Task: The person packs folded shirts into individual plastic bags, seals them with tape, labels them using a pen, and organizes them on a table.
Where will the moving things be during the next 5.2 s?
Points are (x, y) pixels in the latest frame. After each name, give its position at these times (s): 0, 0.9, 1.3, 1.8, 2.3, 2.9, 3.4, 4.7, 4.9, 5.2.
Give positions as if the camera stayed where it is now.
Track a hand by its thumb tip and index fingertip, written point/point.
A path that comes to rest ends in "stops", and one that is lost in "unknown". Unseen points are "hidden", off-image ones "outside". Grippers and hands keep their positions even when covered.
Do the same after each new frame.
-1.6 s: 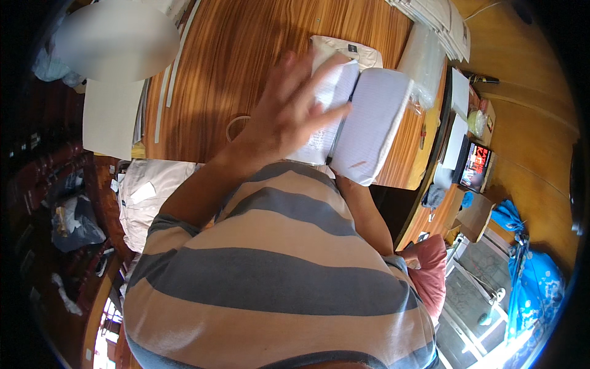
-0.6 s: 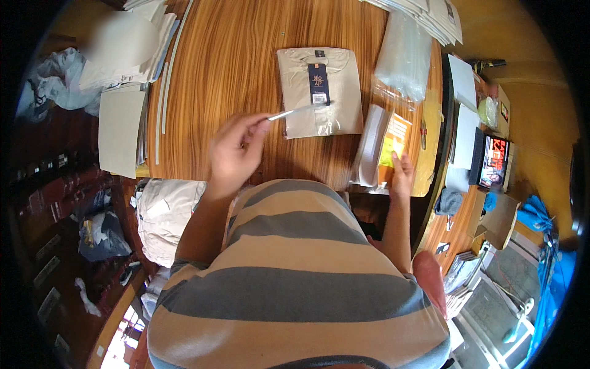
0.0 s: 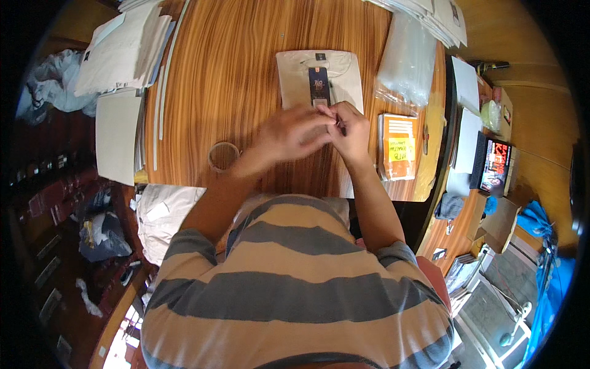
ballpoint pen: (334, 120) (327, 64) (324, 68) (325, 68) (324, 69) (325, 68) (327, 67) (327, 66) (333, 68) (332, 66)
left hand: (326, 136)/(330, 116) (296, 92)/(294, 61) (296, 92)/(295, 63) (295, 92)/(296, 63) (297, 94)/(296, 64) (296, 94)/(295, 63) (294, 93)/(295, 61) (293, 92)/(295, 57) unknown
right hand: (322, 113)/(324, 105) (301, 66)/(307, 70) (299, 67)/(304, 72) (299, 70)/(304, 72) (300, 71)/(304, 73) (301, 68)/(305, 71) (303, 68)/(307, 70) (304, 67)/(308, 70) stops

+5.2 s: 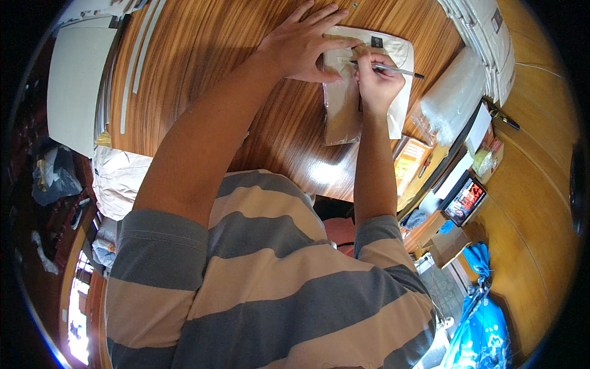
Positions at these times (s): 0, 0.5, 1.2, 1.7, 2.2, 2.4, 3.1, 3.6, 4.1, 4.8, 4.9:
orange notebook with yellow label: (410, 162) (410, 162) (410, 162) (410, 162) (393, 153) (388, 152) (413, 226) (416, 218) (445, 211) (466, 202) (468, 205)
ballpoint pen: (389, 68) (387, 66) (419, 82) (372, 179) (350, 124) (356, 129) (360, 110) (373, 121) (460, 209) (453, 199) hidden
left hand: (337, 77)/(359, 40) (336, 77)/(357, 39) (336, 76)/(358, 40) (340, 158)/(347, 139) (341, 145)/(331, 157) (347, 145)/(335, 154) (351, 125)/(342, 130) (363, 135)/(355, 140) (445, 218)/(461, 207) (462, 228)/(465, 217) (466, 237)/(471, 224)
right hand: (361, 55)/(363, 58) (360, 51)/(362, 56) (421, 81)/(407, 79) (381, 179)/(397, 162) (393, 161)/(414, 166) (391, 161)/(395, 156) (414, 227)/(409, 226) (415, 223)/(412, 219) (440, 216)/(441, 204) (455, 206)/(457, 190) (457, 208)/(459, 191)

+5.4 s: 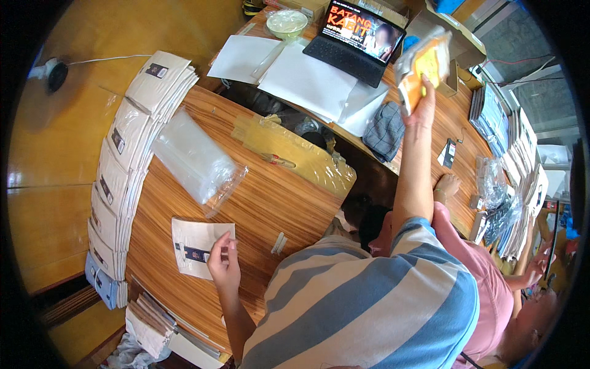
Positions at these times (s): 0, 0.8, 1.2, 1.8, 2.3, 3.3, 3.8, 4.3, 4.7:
orange notebook with yellow label: (424, 69) (425, 89) (430, 98) stops
folded cream shirt in clear plastic bag: (202, 247) (205, 248) (209, 243) (216, 282) (219, 271) (211, 275) (107, 249) (99, 235) (99, 254)
left hand: (232, 243)/(228, 233) (232, 271)/(227, 267) (225, 264)/(228, 260) (217, 297)/(221, 287) (218, 286)/(217, 276) (179, 305)/(160, 294) (205, 288)/(189, 283) stops
right hand: (423, 76)/(414, 69) (436, 79)/(437, 81) (240, 236)/(226, 213) (236, 277)/(239, 266) (239, 275)/(242, 266) (231, 267)/(230, 258) (103, 241)/(102, 231) (91, 227)/(92, 209) (213, 325)/(189, 321)

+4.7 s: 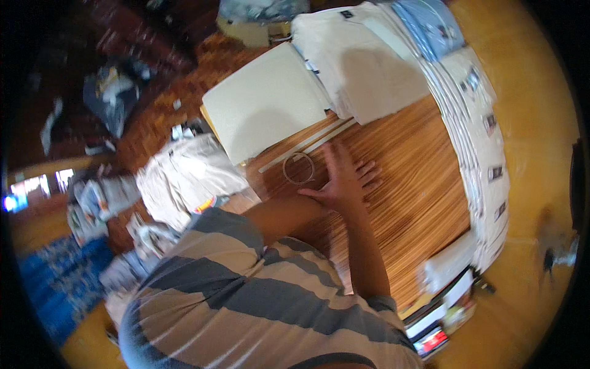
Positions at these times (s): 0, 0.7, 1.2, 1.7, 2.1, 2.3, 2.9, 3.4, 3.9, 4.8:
roll of clear tape: (299, 168) (338, 152) (372, 317) (271, 343) (265, 358) (263, 364) outside outside outside hidden
left hand: (363, 202)/(371, 175) (363, 184)/(372, 165) (358, 306)/(362, 303) (288, 322)/(290, 323) (281, 324)/(285, 322) (259, 357)/(262, 358) outside outside outside (335, 288)/(356, 288)
right hand: (308, 182)/(327, 146) (349, 151)/(360, 150) (365, 307)/(367, 303) (267, 334)/(268, 332) (246, 367)/(245, 365) outside outside outside outside (265, 291)/(262, 290)

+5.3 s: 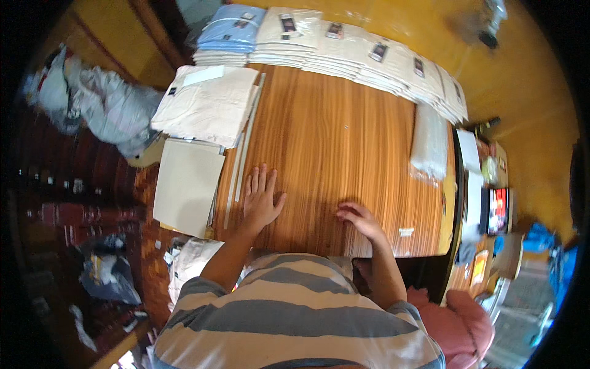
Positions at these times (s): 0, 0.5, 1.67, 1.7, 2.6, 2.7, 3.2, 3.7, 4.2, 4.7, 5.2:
folded cream shirt with hang tag: (206, 103) (204, 103) (307, 200) (310, 203) (309, 209) (310, 209) (321, 200) (319, 191) (314, 190) (314, 190) (328, 195)
left hand: (283, 195)/(273, 170) (285, 198)/(275, 173) (266, 189)/(282, 184) (269, 194)/(284, 190) (275, 208)/(274, 194) (275, 208)/(274, 194) (286, 243)/(285, 239) (293, 224)/(287, 231) (229, 232)/(228, 231) (227, 242)/(230, 240) (302, 207)/(297, 208)
right hand: (343, 212)/(339, 208) (246, 103)/(247, 107) (340, 210)/(340, 207) (340, 213)/(339, 210) (332, 202)/(336, 196) (343, 202)/(350, 194) (358, 177)/(365, 171) (348, 211)/(352, 216) (215, 216)/(201, 209) (220, 224)/(204, 214) (352, 213)/(353, 215)

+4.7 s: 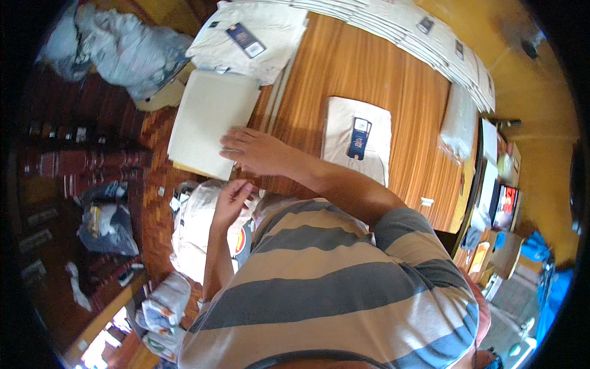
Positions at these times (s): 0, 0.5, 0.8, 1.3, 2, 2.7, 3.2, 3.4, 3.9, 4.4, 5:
folded cream shirt with hang tag: (358, 141) (365, 149) (384, 162) (381, 164) (377, 155) (341, 132) (251, 26) (248, 32) stops
unfolded cream shirt with tag: (198, 229) (198, 229) (198, 229) (198, 229) (198, 229) (198, 229) (198, 229) (198, 229) (198, 229) (213, 219) (183, 257)
left hand: (251, 185)/(253, 184) (334, 157)/(327, 159) (348, 171)/(338, 174) (351, 180)/(341, 184) (328, 139)/(313, 139) (303, 119)/(290, 120) (223, 17)/(218, 24) (195, 28)/(194, 31) (278, 250)/(276, 248) (268, 309)/(267, 307) (215, 310)/(198, 306)
right hand: (245, 165)/(230, 152) (381, 174)/(380, 175) (394, 185)/(394, 187) (398, 180)/(399, 183) (400, 160)/(404, 151) (373, 139)/(369, 137) (297, 37)/(308, 44) (332, 86)/(334, 89) (292, 230)/(294, 233) (249, 171)/(253, 168) (203, 263)/(202, 259)

